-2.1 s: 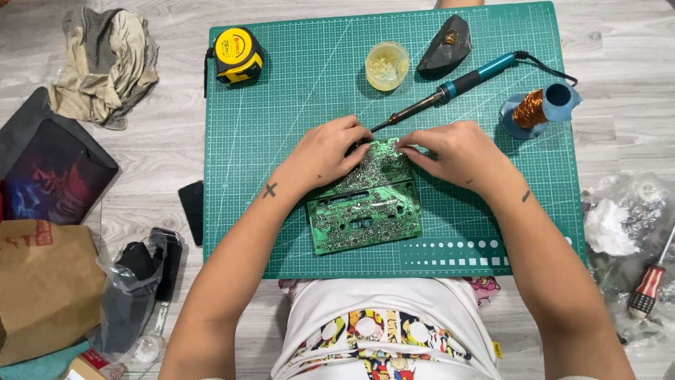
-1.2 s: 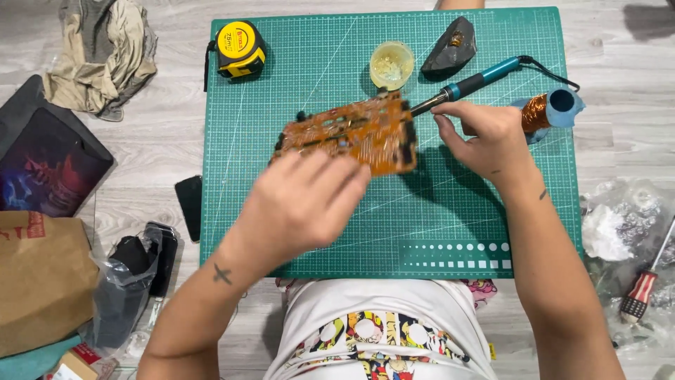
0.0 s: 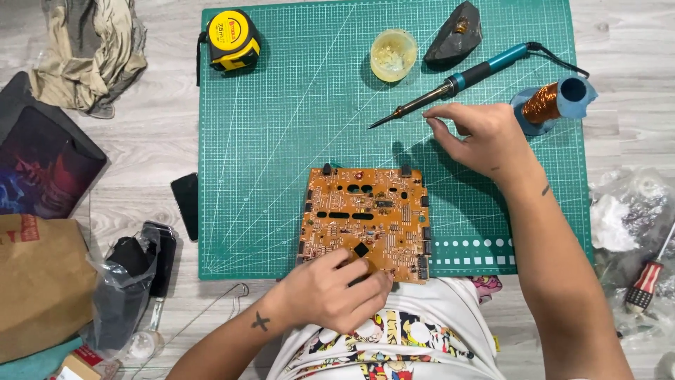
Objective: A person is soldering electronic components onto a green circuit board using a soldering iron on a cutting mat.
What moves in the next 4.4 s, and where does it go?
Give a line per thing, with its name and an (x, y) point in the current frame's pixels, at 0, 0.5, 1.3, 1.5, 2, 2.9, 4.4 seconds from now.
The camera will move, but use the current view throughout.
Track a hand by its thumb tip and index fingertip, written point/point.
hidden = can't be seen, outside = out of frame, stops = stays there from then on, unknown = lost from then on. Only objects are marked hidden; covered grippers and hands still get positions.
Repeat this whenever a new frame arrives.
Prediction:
green and orange circuit board: (365, 224) (352, 231) (353, 222) (352, 221) (352, 220) (353, 220) (362, 228)
left hand: (389, 283)/(379, 284) (359, 295)/(354, 291) (354, 278)/(354, 277) (355, 277)/(353, 275) (354, 276)/(352, 275) (355, 280)/(352, 275) (371, 291)/(370, 287)
right hand: (436, 121)/(430, 114) (432, 141)/(427, 135) (417, 225)/(415, 223) (410, 221)/(401, 214) (405, 224)/(394, 219) (394, 222)/(386, 215) (395, 218)/(387, 211)

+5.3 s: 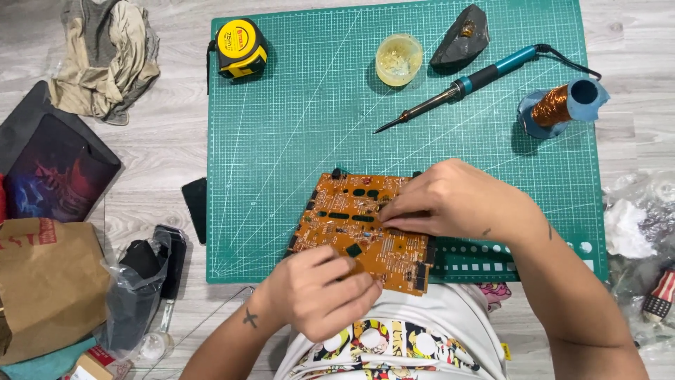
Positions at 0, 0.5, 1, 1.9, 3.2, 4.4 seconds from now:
green and orange circuit board: (365, 230) (398, 202) (376, 178) (376, 204) (378, 204) (411, 213)
left hand: (377, 290)/(378, 286) (338, 186)/(327, 181) (342, 132)/(343, 132) (386, 168)/(388, 164) (351, 139)/(343, 152) (426, 243)/(415, 168)
right hand: (394, 226)/(386, 219) (493, 157)/(494, 144) (465, 124)/(459, 122) (402, 152)/(396, 151) (406, 140)/(403, 142) (550, 100)/(550, 89)

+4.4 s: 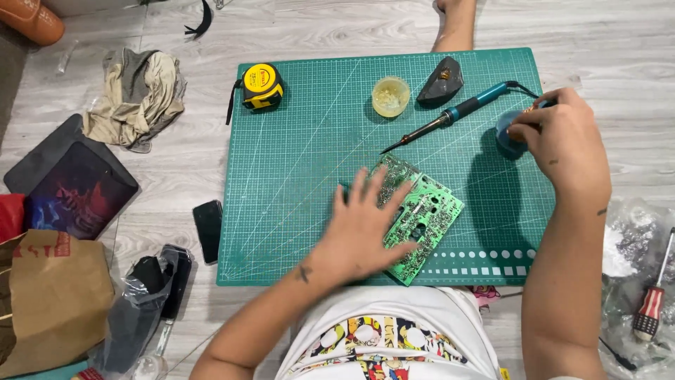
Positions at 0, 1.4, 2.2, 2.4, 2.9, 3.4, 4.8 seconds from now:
green and orange circuit board: (407, 217) (374, 211) stops
blue spool of copper wire: (521, 127) (351, 118) (347, 123) stops
left hand: (420, 243)/(410, 180) (394, 150)/(409, 123) (384, 159)/(390, 149) (386, 158)/(388, 158) (374, 140)/(374, 130) (367, 137)/(369, 138) (369, 139)/(352, 160)
right hand: (517, 130)/(516, 122) (393, 134)/(393, 129) (399, 148)/(396, 146) (402, 150)/(397, 148) (469, 123)/(465, 101) (461, 107)/(454, 93) (454, 110)/(456, 123)

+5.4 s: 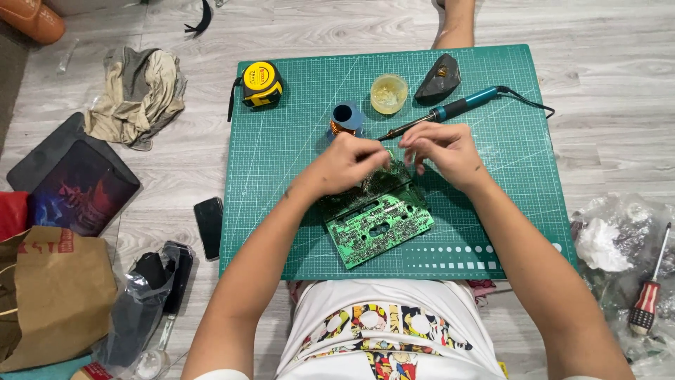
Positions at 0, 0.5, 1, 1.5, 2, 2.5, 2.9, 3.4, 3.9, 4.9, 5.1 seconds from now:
teal soldering iron: (437, 114) (437, 114) (437, 114) (437, 114) (437, 114) (437, 114) (437, 114) (439, 113) (442, 119) (441, 112) (450, 104)
left hand: (385, 148)/(384, 169) (344, 127)/(346, 142) (329, 132)/(331, 144) (366, 128)/(365, 119) (386, 140)/(391, 140) (391, 145)/(399, 146) (386, 147)/(397, 146) (366, 141)/(374, 128) (350, 140)/(359, 125) (349, 141)/(353, 138) (349, 132)/(349, 137)
right hand: (412, 142)/(406, 144) (479, 94)/(466, 106) (491, 85)/(477, 88) (418, 128)/(410, 124) (408, 139)/(406, 137) (407, 134)/(412, 140) (409, 132)/(417, 144) (437, 126)/(436, 117) (443, 133)/(447, 111) (456, 116)/(449, 100) (456, 108)/(462, 91)

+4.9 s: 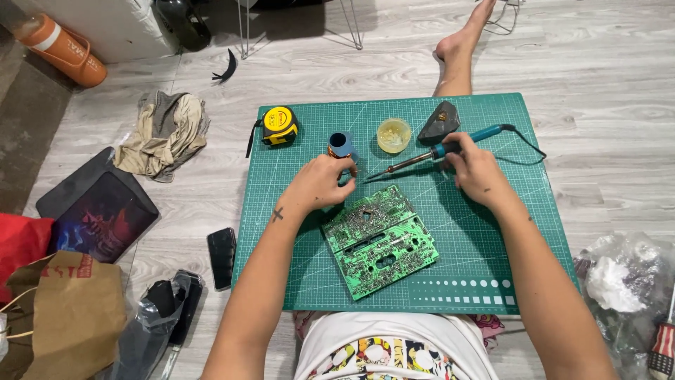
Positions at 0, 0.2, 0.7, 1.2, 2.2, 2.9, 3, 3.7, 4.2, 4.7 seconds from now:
teal soldering iron: (437, 152) (444, 146) (466, 145) (465, 158) (465, 153) (466, 153) (465, 154) (465, 153) (460, 153) (459, 153)
left hand: (352, 178)/(355, 175) (351, 170)/(352, 174) (361, 183)/(362, 184) (364, 187)/(365, 190) (373, 194)/(371, 193) (372, 192)/(372, 190) (373, 192)/(373, 190) (373, 189)/(373, 188) (374, 188)/(375, 186) (377, 193)/(380, 189)
right hand: (450, 156)/(444, 142) (450, 149)/(454, 135) (483, 126)/(489, 135) (449, 152)/(450, 147) (449, 144)/(451, 153) (451, 144)/(451, 155) (451, 145)/(450, 156) (448, 146)/(451, 155) (443, 145)/(448, 154) (441, 146)/(446, 156)

